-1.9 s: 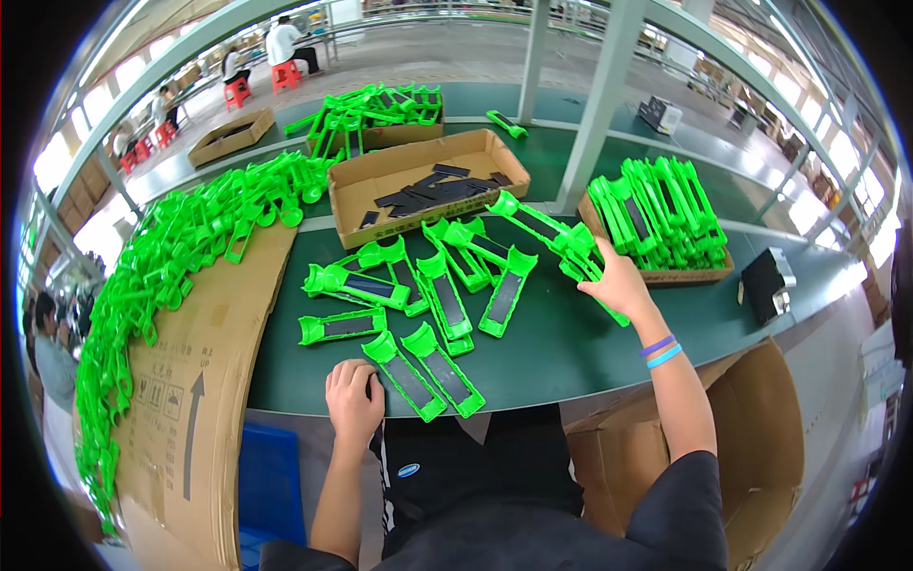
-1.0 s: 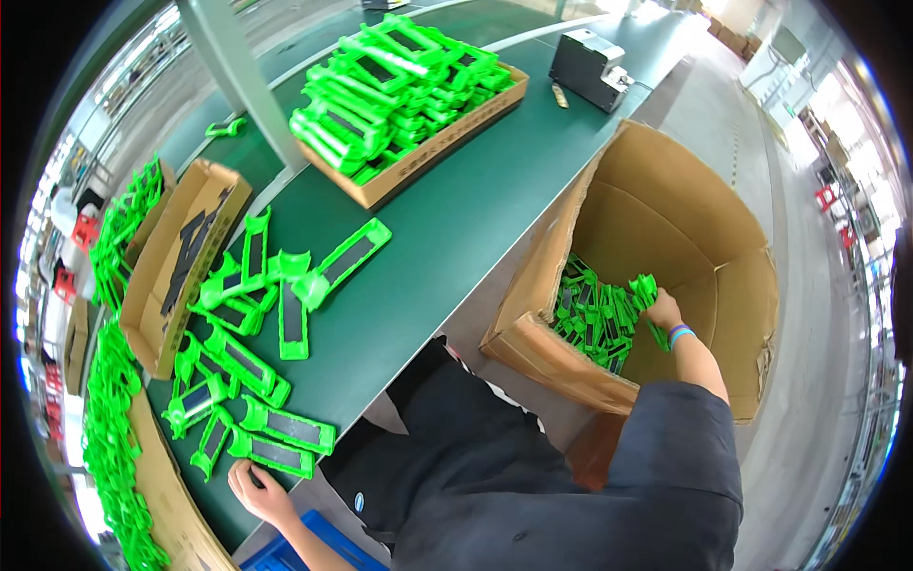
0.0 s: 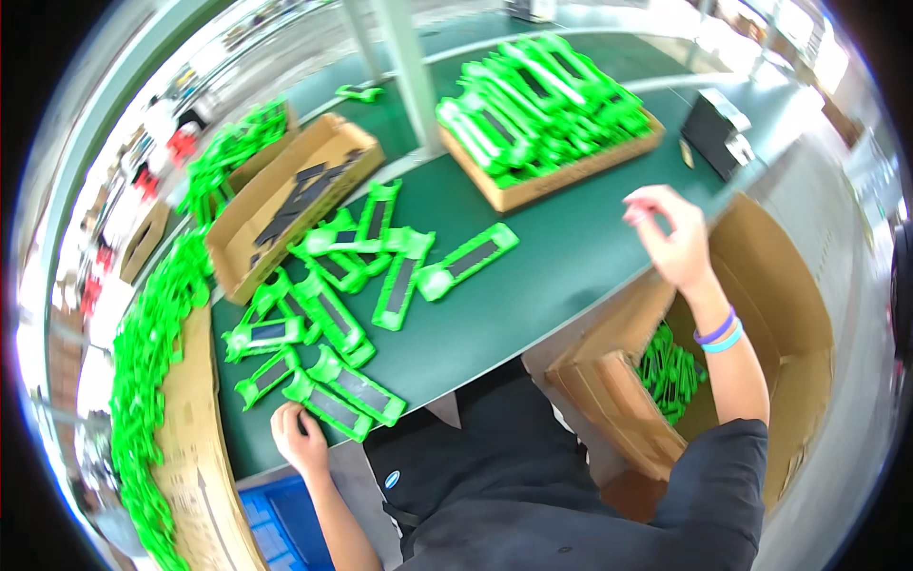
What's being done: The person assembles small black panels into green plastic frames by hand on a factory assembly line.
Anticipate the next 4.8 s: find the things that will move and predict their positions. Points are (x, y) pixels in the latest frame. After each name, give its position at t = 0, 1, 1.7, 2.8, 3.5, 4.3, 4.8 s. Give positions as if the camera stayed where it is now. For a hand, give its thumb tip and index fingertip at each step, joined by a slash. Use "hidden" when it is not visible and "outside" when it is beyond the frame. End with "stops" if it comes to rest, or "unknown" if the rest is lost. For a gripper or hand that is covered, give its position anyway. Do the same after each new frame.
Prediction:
green frame with black panel: (469, 261) (460, 279) (478, 208) (750, 249) hidden hidden hidden
bunch of green frames with black panels: (377, 217) (377, 217) (377, 217) (377, 217) (377, 217) (400, 210) (399, 204)
right hand: (635, 215)/(631, 201) (474, 297)/(460, 266) (460, 226)/(466, 195) (739, 264)/(751, 224) (568, 214)/(557, 177) (394, 217)/(403, 191) (390, 217)/(395, 184)

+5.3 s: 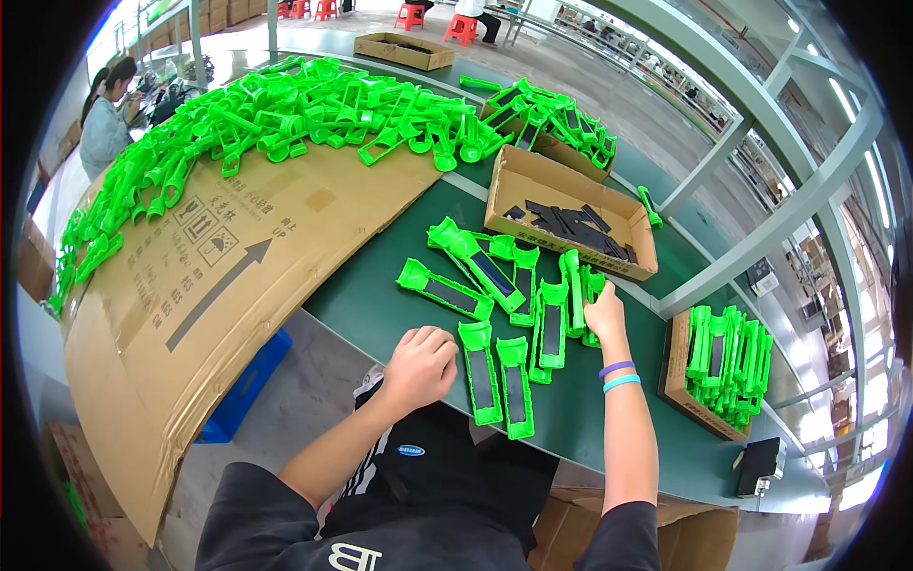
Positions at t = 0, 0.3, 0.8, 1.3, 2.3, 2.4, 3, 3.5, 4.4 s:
bunch of green frames with black panels: (591, 297) (575, 288) (582, 294) (717, 480) hidden hidden hidden hidden hidden
stack of green frames with black panels: hidden hidden (553, 330) (553, 330) (553, 330) (553, 330) (550, 330) (510, 366) (446, 268)
left hand: (451, 358)/(450, 355) (454, 359)/(453, 355) (456, 358)/(457, 353) (451, 362)/(452, 355) (448, 354)/(451, 350) (450, 355)/(453, 351) (456, 360)/(456, 357) (455, 361)/(455, 356) (417, 353)/(419, 354)
right hand: (585, 298)/(607, 281) (568, 283)/(593, 265) (579, 310)/(592, 259) (701, 487)/(739, 463) (607, 375)/(620, 351) (585, 356)/(599, 335) (544, 348)/(567, 303) (511, 391)/(542, 337) (466, 305)/(462, 232)

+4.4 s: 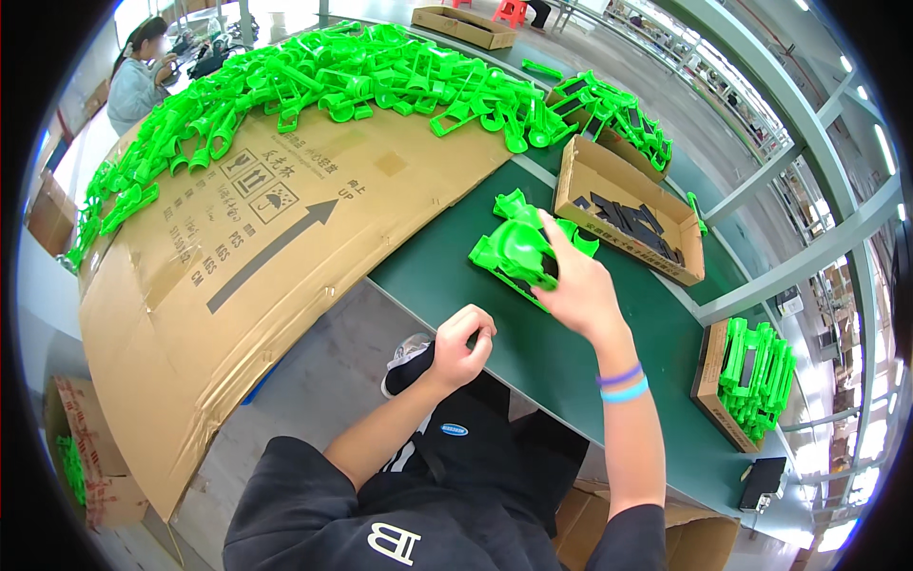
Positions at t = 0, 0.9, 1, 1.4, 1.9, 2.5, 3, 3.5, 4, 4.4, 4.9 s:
stack of green frames with black panels: (525, 250) (667, 350) (730, 418) outside hidden hidden hidden hidden hidden hidden hidden
green frame with black panel: (578, 273) (578, 273) (578, 273) (578, 273) (574, 273) (569, 274) (611, 304) (634, 307) (601, 302) (610, 303) (591, 309)
green frame with dark glossy panel: (551, 246) (551, 246) (551, 246) (551, 246) (551, 246) (551, 246) (574, 286) (597, 296) hidden hidden hidden
green frame with black panel: hidden hidden hidden hidden hidden hidden (559, 297) (559, 297) (559, 297) (531, 285) (572, 316)
left hand: (485, 332)/(487, 333) (489, 337)/(490, 337) (485, 336)/(486, 338) (499, 338)/(500, 337) (477, 319)/(482, 319) (502, 340)/(504, 341) (536, 270)/(568, 263) (595, 279)/(589, 277) (594, 294)/(593, 291) (528, 260)/(534, 243) (488, 245)/(498, 243)
right hand: (540, 289)/(546, 216) (648, 376)/(675, 334) (708, 433)/(734, 409) outside (685, 540)/(702, 533) (560, 257)/(594, 240) (613, 306)/(639, 276) (644, 305)/(643, 294) (591, 328)/(618, 291) (601, 324)/(624, 298) (589, 331)/(609, 308)

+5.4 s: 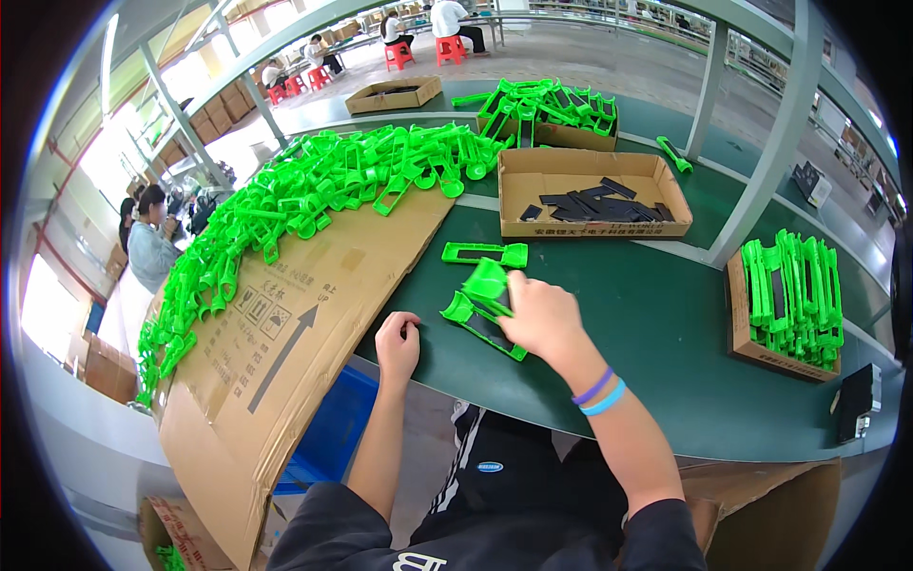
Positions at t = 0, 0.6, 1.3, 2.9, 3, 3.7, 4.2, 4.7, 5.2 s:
green frame with black panel: (494, 290) (538, 327) (787, 408) hidden hidden hidden hidden hidden hidden
green plastic frame: (484, 254) (489, 254) (521, 290) hidden hidden hidden hidden hidden hidden
left hand: (410, 322)/(414, 320) (465, 252)/(460, 238) (487, 336)/(501, 315) (384, 292)/(386, 289) (366, 256)/(366, 257) (322, 245)/(308, 234) (323, 249)/(309, 238) (322, 241)/(312, 241) (374, 279)/(370, 276)
right hand: (512, 317)/(521, 292) (542, 345)/(552, 296) (778, 419)/(801, 378) (793, 420)/(810, 403) (752, 402)/(762, 382) (609, 406)/(614, 375) (608, 399)/(610, 373) (612, 398)/(613, 374) (574, 316)/(571, 300)

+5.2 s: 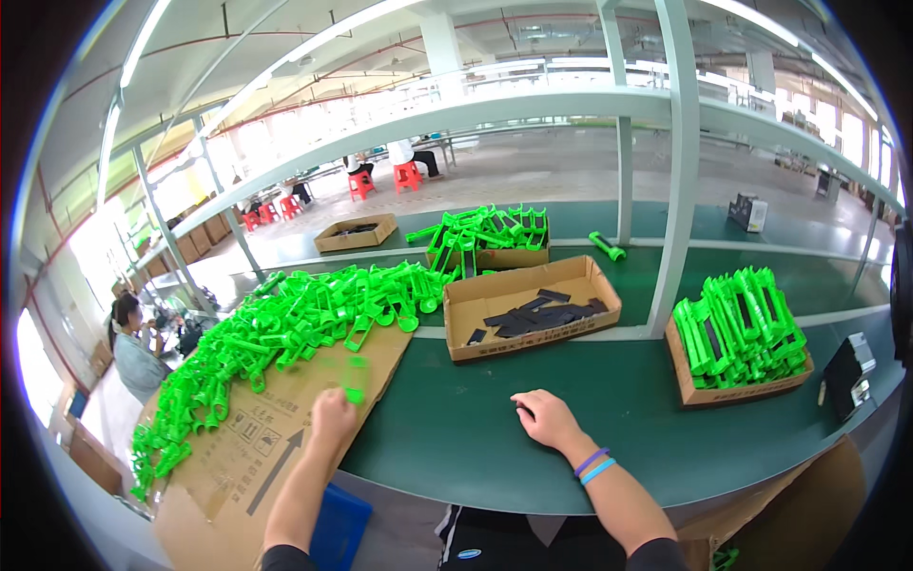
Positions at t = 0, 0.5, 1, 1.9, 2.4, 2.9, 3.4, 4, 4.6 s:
green plastic frame: (351, 381) (555, 396) (566, 377) (554, 377) (553, 382) (549, 395) stops
small black panel: hidden hidden (472, 323) (578, 368) (576, 366) (561, 374) (562, 385) (551, 391) (553, 390)
left hand: (347, 405)/(343, 403) (477, 334)/(485, 327) (467, 331)/(473, 322) (546, 396)/(551, 382) (535, 389)/(531, 379) (530, 388)/(528, 376) (528, 382)/(526, 375) (525, 373)/(523, 383) (524, 378)/(523, 385)
right hand: (522, 415)/(517, 402) (524, 415)/(527, 383) (551, 386)/(555, 370) (570, 377)/(577, 371) (575, 374)/(578, 365) (570, 377)/(572, 370) (567, 382)/(572, 385) (557, 388)/(561, 394) (560, 389)/(563, 394)

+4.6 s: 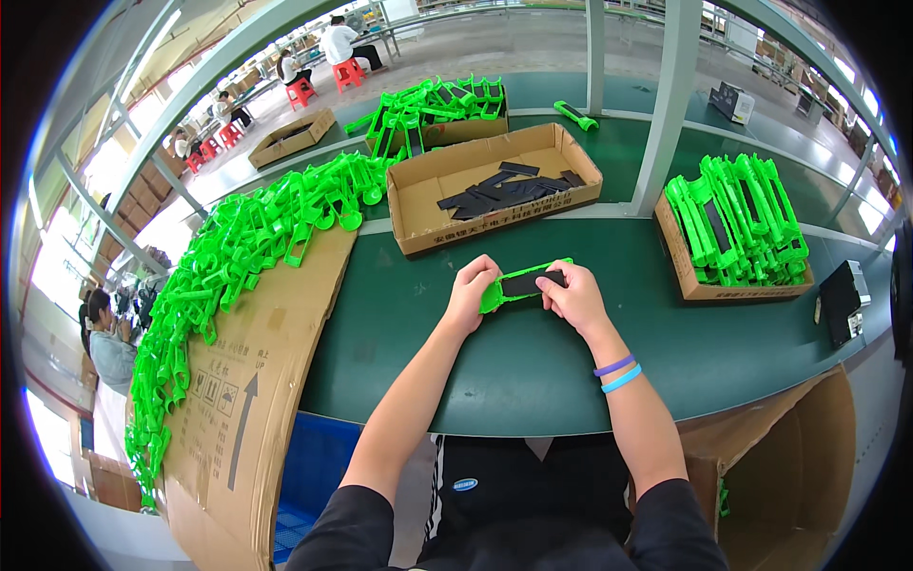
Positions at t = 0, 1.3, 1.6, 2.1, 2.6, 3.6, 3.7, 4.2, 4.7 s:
left hand: (496, 270)/(495, 279) (497, 274)/(499, 283) (500, 276)/(502, 284) (495, 272)/(496, 279) (499, 277)/(502, 285) (495, 273)/(497, 279) (495, 273)/(498, 280) (496, 277)/(502, 284) (517, 287)/(504, 279)

